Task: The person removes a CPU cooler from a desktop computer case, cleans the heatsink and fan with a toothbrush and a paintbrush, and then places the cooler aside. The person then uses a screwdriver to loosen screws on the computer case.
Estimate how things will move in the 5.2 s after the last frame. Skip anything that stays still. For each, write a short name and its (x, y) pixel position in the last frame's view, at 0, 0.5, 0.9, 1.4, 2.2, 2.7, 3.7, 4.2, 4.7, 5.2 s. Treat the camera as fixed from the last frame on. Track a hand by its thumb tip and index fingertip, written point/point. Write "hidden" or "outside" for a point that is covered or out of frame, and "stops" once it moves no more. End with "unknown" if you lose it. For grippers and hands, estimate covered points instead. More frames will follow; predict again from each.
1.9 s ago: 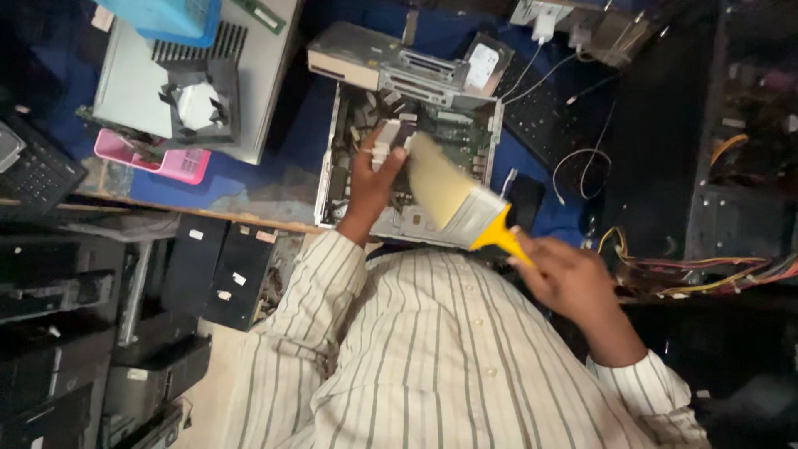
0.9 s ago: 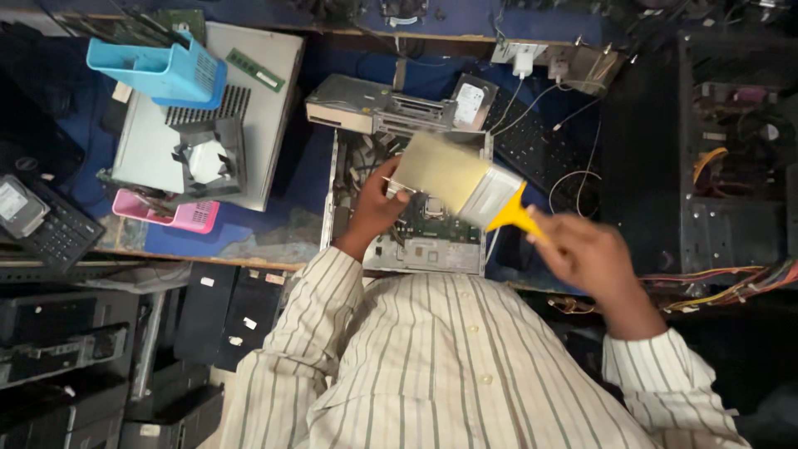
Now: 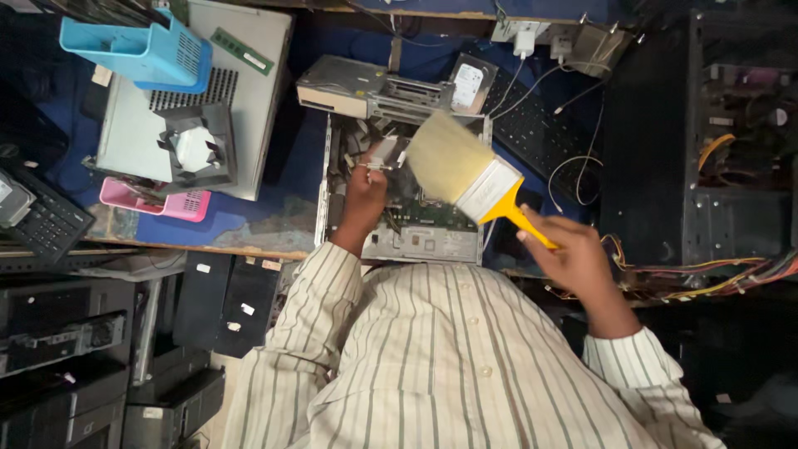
yellow-handled paintbrush: (487, 188) (484, 205) (476, 234) (475, 204) (475, 184) (556, 129) (460, 197) (499, 166) (455, 188) (428, 226)
CPU cooler with heatsink and fan: (385, 155) (385, 158) (393, 161) (383, 159) (382, 181) (396, 198) (382, 183) (363, 196) (366, 191) (343, 136)
left hand: (382, 165)/(384, 147) (375, 175)/(377, 150) (396, 179)/(387, 141) (374, 169)/(376, 145) (388, 198)/(394, 159) (343, 173)/(401, 169) (348, 161)/(378, 155) (323, 171)/(364, 167) (324, 165)/(366, 161) (296, 122)/(342, 110)
right hand: (518, 244)/(521, 213) (523, 250)/(519, 226) (535, 253)/(521, 233) (522, 247)/(511, 225) (525, 222)/(527, 205) (577, 189)/(591, 168) (512, 246)/(509, 224) (533, 222)/(540, 198) (497, 235)/(502, 215) (470, 270)/(473, 248)

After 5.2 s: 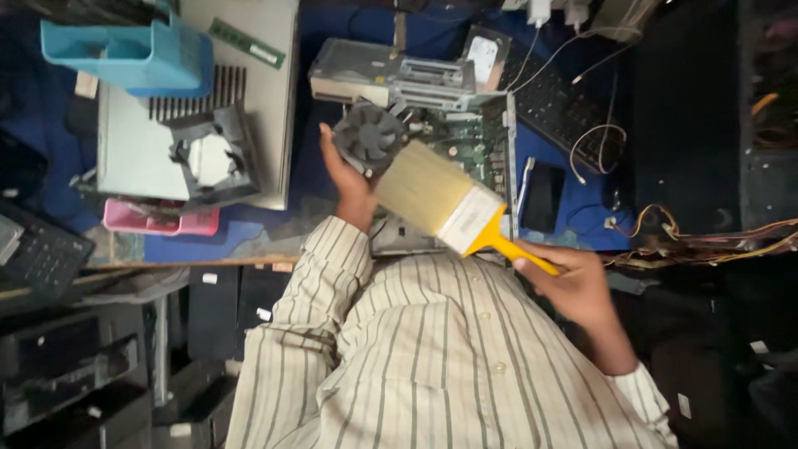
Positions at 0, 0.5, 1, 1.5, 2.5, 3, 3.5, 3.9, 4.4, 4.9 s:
yellow-handled paintbrush: (470, 220) (483, 174) (455, 210) (457, 198) (447, 189) (468, 185) (589, 197) (539, 174) (494, 177) (556, 183)
CPU cooler with heatsink and fan: (369, 136) (383, 144) (382, 146) (379, 142) (366, 145) (377, 157) (386, 156) (375, 151) (267, 78) (237, 55)
left hand: (320, 127)/(365, 108) (336, 123)/(366, 110) (337, 128)/(367, 122) (330, 125)/(363, 116) (325, 143)/(373, 126) (332, 135)/(375, 123) (326, 139)/(353, 124) (320, 137)/(348, 127) (202, 72)/(236, 53) (212, 39)/(200, 64)
right hand: (520, 260)/(520, 237) (516, 219)/(513, 204) (504, 235)/(498, 215) (501, 231)/(495, 211) (485, 235)/(483, 215) (501, 238)/(505, 225) (510, 222)/(525, 211) (492, 223)/(503, 216) (488, 230)/(488, 215) (537, 220)/(552, 209)

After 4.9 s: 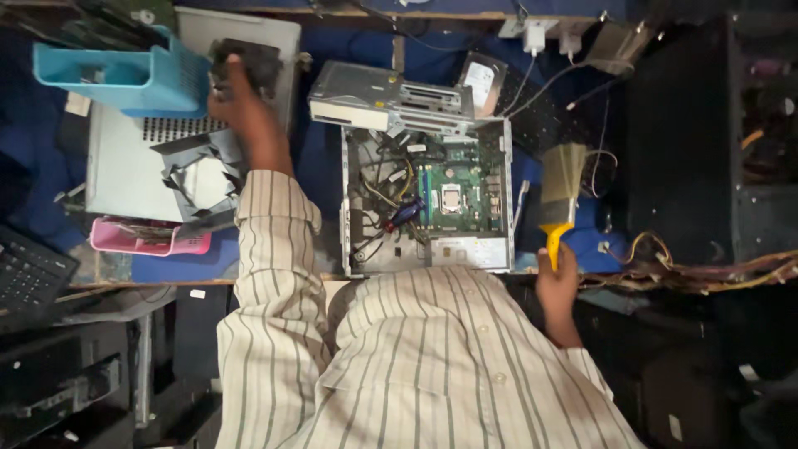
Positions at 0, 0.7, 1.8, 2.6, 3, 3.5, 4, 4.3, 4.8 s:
CPU cooler with heatsink and fan: (248, 71) (245, 73) (264, 79) stops
blue and red screwdriver: (401, 216) (401, 216) (432, 209) (425, 218) (469, 222) (435, 236) (424, 236) (422, 235) (423, 229)
left hand: (231, 59)/(214, 81) (253, 72)/(205, 75) (432, 222)/(426, 205) (414, 252)/(413, 223) (446, 232)/(460, 216) (412, 245)/(427, 226) (404, 245)/(413, 224) stops
right hand: (543, 248)/(557, 238) (550, 245)/(561, 240) (558, 259)/(580, 240) (551, 252)/(563, 233) (513, 220)/(516, 204) (449, 149)/(455, 153) (430, 173)/(438, 145) (419, 205)/(416, 186) (438, 179)/(462, 150)

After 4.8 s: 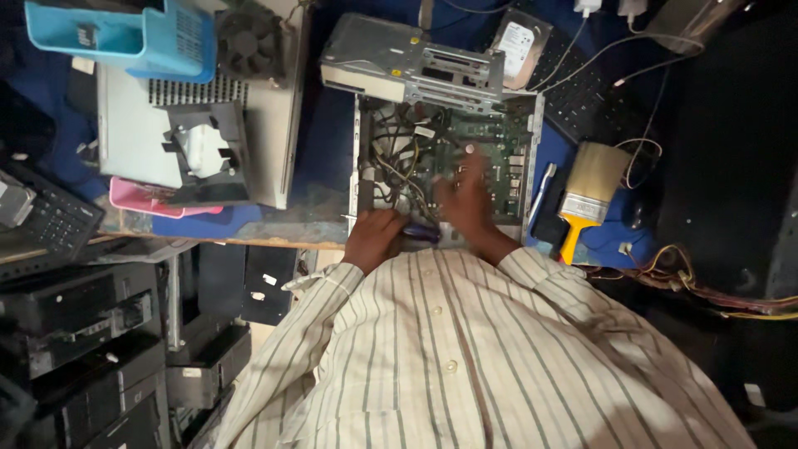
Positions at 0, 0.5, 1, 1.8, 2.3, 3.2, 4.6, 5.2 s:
blue and red screwdriver: (419, 232) (417, 232) (414, 231) (408, 235) (399, 245) (351, 227) (348, 216) (349, 213)
bundle of internal power cables: (401, 166) (401, 166) (401, 166) (401, 166) (401, 166) (401, 166) (405, 162) (388, 147)
left hand: (398, 243)/(407, 221) (397, 241)/(404, 219) (396, 239)/(403, 219) (394, 243)/(399, 226) (394, 245)/(405, 214) (364, 235)/(359, 233) (361, 227)/(358, 220) (360, 224)/(353, 223)
right hand: (440, 182)/(473, 147) (422, 159)/(421, 122) (445, 206)/(453, 205) (415, 250)/(432, 242) (484, 208)/(511, 217) (430, 178)/(426, 171) (417, 144)/(432, 120) (359, 195)/(363, 146)

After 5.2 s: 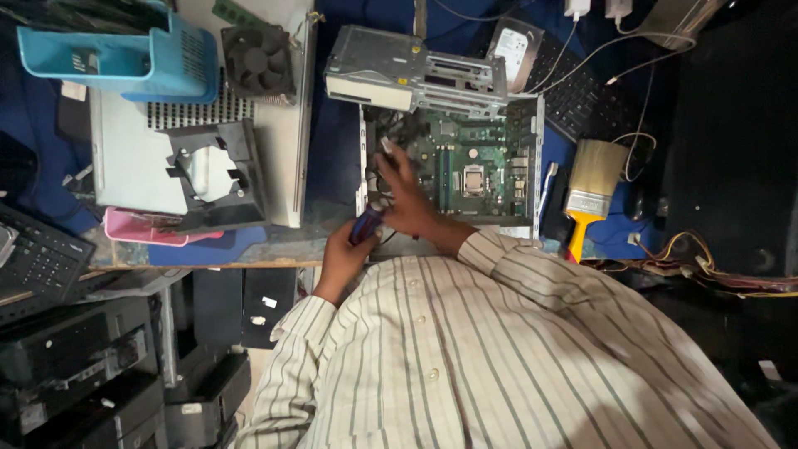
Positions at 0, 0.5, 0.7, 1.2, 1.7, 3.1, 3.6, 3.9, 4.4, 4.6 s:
blue and red screwdriver: (365, 224) (357, 230) (351, 229) (359, 244) (351, 259) (378, 254) (478, 290) (534, 300) (558, 296) (560, 307)
bundle of internal power cables: (399, 156) (396, 175) (399, 178) (399, 178) (406, 191) (399, 216) (448, 230) stops
left hand: (378, 235)/(370, 234) (371, 240)/(364, 234) (366, 238)/(358, 238) (374, 254)/(365, 250) (367, 269)/(361, 261) (386, 269)/(382, 251) (452, 300)/(467, 280) (513, 307)/(528, 290) (540, 317)/(548, 304) (541, 323)/(552, 312)
right hand: (375, 206)/(379, 156) (416, 154)/(408, 140) (451, 182)/(457, 162) (422, 226)/(431, 193) (429, 215)/(432, 214) (418, 276)/(409, 247) (485, 309)/(484, 279) (526, 314)/(523, 293) (567, 312)/(562, 292) (569, 325)/(560, 304)

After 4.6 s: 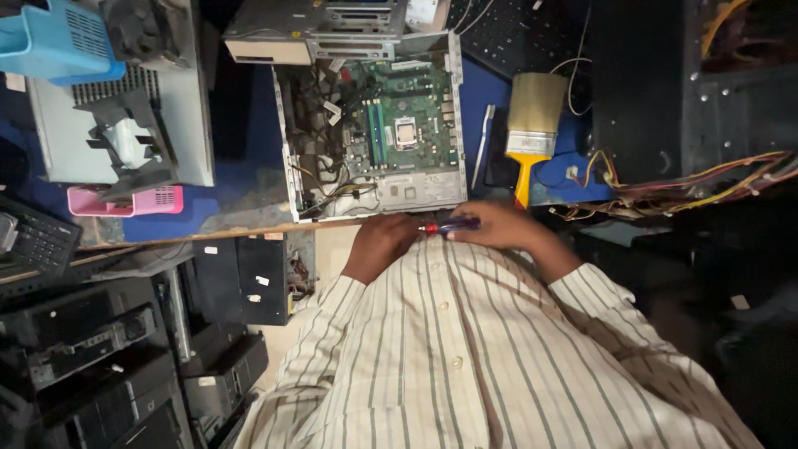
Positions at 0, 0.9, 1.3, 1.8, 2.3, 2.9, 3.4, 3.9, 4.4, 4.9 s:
blue and red screwdriver: (446, 226) (514, 204) (490, 216) (456, 229) (423, 250) stops
open desktop computer case: (372, 122) (359, 118) (341, 119) (338, 115) (334, 120) stops
left hand: (415, 238)/(423, 227) (379, 217)/(369, 183) (304, 212)/(308, 168) (386, 230)/(385, 187) (369, 226)/(378, 180) stops
right hand: (452, 241)/(451, 223) (514, 230)/(514, 208) (494, 240)/(495, 218) (459, 252)/(460, 237) (417, 258)/(427, 259) stops

